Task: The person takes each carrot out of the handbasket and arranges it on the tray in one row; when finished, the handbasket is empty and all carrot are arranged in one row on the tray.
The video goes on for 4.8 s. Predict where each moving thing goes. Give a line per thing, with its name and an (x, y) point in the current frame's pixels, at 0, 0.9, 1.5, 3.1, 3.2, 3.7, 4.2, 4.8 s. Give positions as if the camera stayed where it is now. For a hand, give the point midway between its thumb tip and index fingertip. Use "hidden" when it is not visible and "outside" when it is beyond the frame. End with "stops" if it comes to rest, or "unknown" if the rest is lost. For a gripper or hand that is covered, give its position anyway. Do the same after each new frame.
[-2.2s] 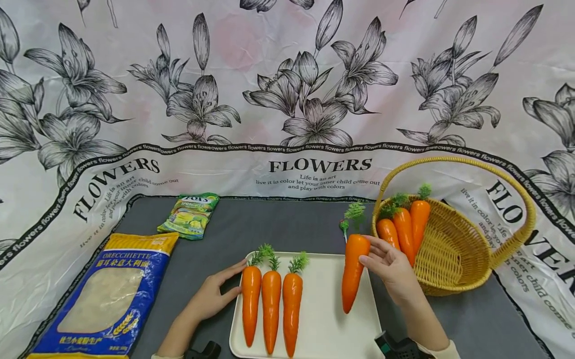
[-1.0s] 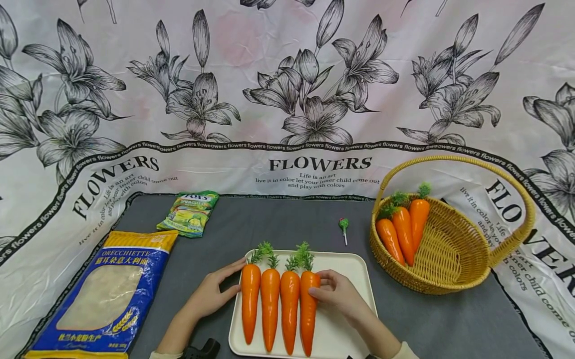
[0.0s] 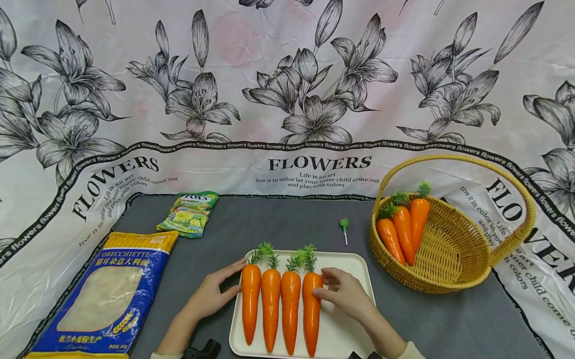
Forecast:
orange carrot with green top: (418, 219) (418, 219) (418, 219) (418, 220) (418, 220) (421, 217) (426, 211) (426, 209)
right hand: (321, 279) (363, 247) (414, 215) (424, 204) (423, 204) (427, 199) (432, 191) (433, 189)

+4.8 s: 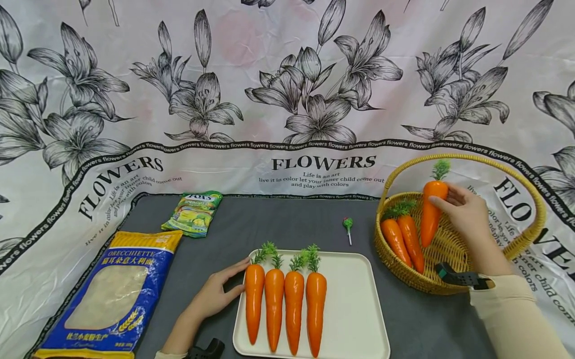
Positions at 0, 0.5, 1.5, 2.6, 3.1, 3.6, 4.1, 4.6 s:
orange carrot with green top: (432, 209) (417, 231) (346, 286) (335, 311) stops
right hand: (439, 189) (424, 209) (349, 258) (335, 285) (339, 282) (348, 274) (363, 259) (400, 242)

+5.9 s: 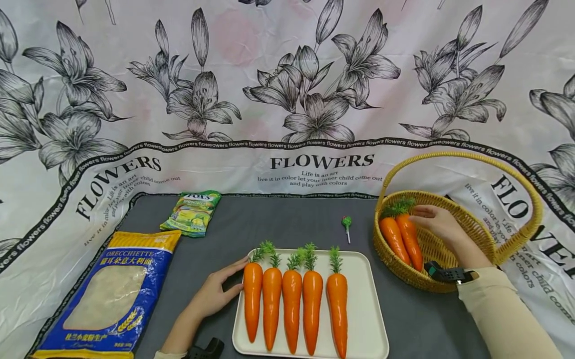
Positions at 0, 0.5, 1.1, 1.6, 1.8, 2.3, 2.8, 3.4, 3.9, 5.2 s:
orange carrot with green top: (410, 238) (409, 239) (413, 239) (415, 231) (416, 228) (420, 222) (414, 235) (384, 274) (359, 295) (354, 309)
right hand: (414, 211) (408, 219) (410, 220) (416, 210) (418, 207) (425, 200) (418, 214) (389, 250) (362, 268) (354, 283)

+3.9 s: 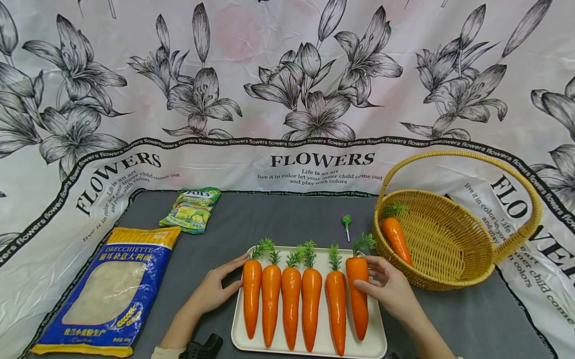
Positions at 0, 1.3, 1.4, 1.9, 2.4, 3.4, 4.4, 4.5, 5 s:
orange carrot with green top: (358, 293) (353, 307) stops
right hand: (361, 266) (353, 281) (353, 281) (357, 275) (369, 264) (414, 207) (396, 223) stops

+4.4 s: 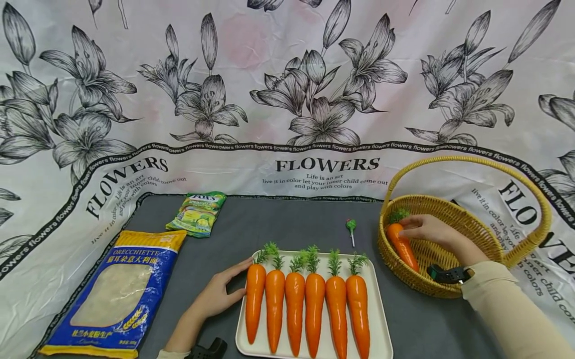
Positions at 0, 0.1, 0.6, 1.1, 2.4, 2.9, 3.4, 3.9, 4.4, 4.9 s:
orange carrot with green top: (401, 244) (401, 245) (401, 246) (412, 239) (405, 264) (377, 307) (375, 310) (377, 310) (376, 312) hidden
right hand: (401, 228) (401, 229) (399, 231) (410, 219) (410, 240) (379, 278) (377, 277) (379, 279) (377, 282) unknown

